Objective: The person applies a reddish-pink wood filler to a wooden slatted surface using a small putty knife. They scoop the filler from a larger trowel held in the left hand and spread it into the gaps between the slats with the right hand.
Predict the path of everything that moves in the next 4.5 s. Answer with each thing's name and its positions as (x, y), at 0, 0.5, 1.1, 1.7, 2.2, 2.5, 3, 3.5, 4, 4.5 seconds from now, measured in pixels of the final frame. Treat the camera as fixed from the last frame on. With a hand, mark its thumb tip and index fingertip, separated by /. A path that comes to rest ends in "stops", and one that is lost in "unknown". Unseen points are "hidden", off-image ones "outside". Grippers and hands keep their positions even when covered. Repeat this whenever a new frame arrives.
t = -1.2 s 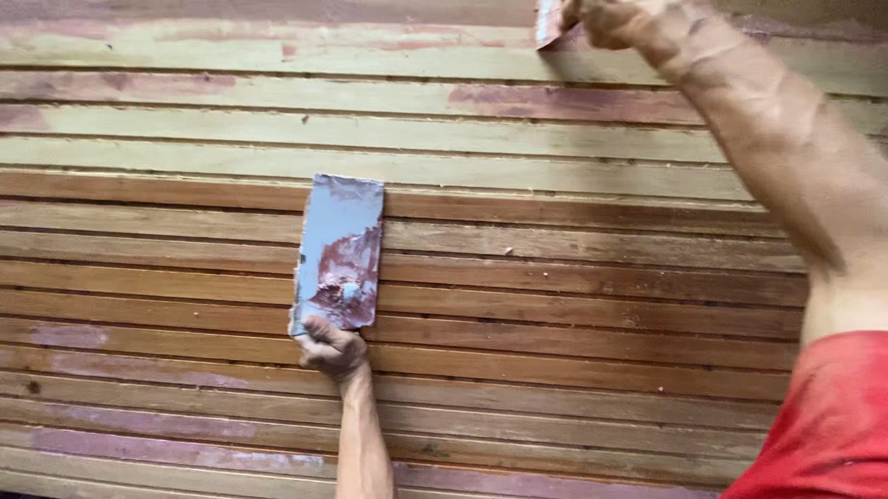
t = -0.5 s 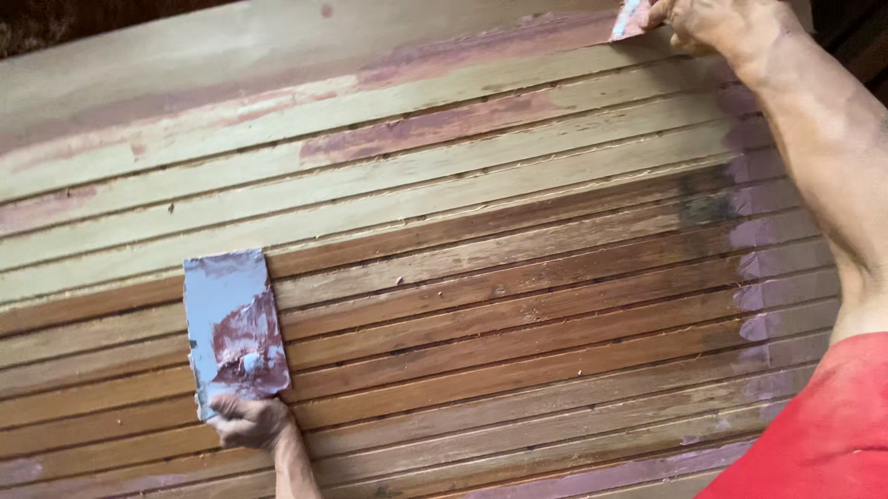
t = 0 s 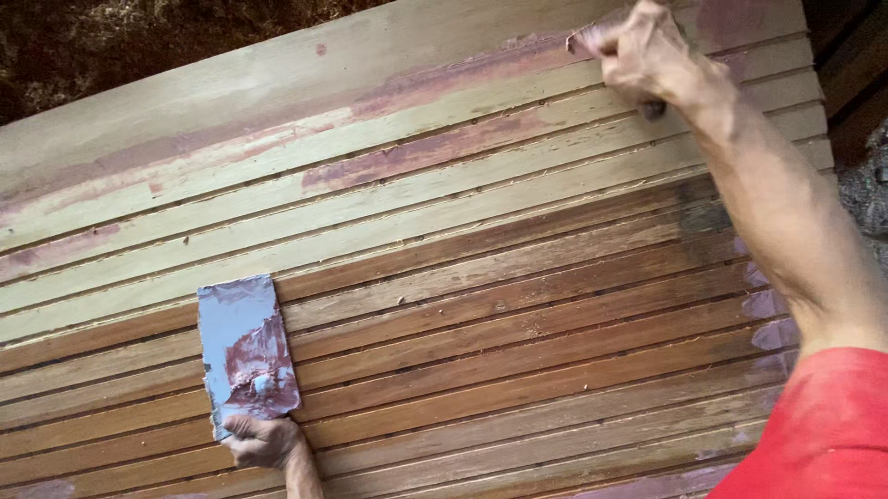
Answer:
large rectangular trowel with filler: (247, 355) (246, 357) (249, 377) (266, 339) (259, 348) (268, 348) (261, 343) (128, 368) (123, 369) (135, 369)
small putty knife: (605, 42) (658, 30) (521, 63) (422, 102) (322, 131) (309, 145) (224, 153) (172, 166) (211, 164) (144, 171)
left hand: (225, 418)/(241, 420) (224, 419)/(236, 420) (241, 393)/(241, 394) (246, 406)/(242, 400) (246, 414)/(257, 408) (257, 413)/(261, 404) (247, 412)/(259, 387) (122, 432)/(138, 409) (119, 431)/(141, 414) (123, 432)/(132, 418)
right hand: (618, 58)/(602, 56) (689, 42)/(669, 38) (665, 43)/(656, 34) (425, 110)/(421, 99) (327, 137)/(327, 133) (308, 144)/(306, 139) (227, 162)/(224, 150) (193, 191)/(191, 200) (222, 181)/(217, 174) (167, 178)/(157, 172)

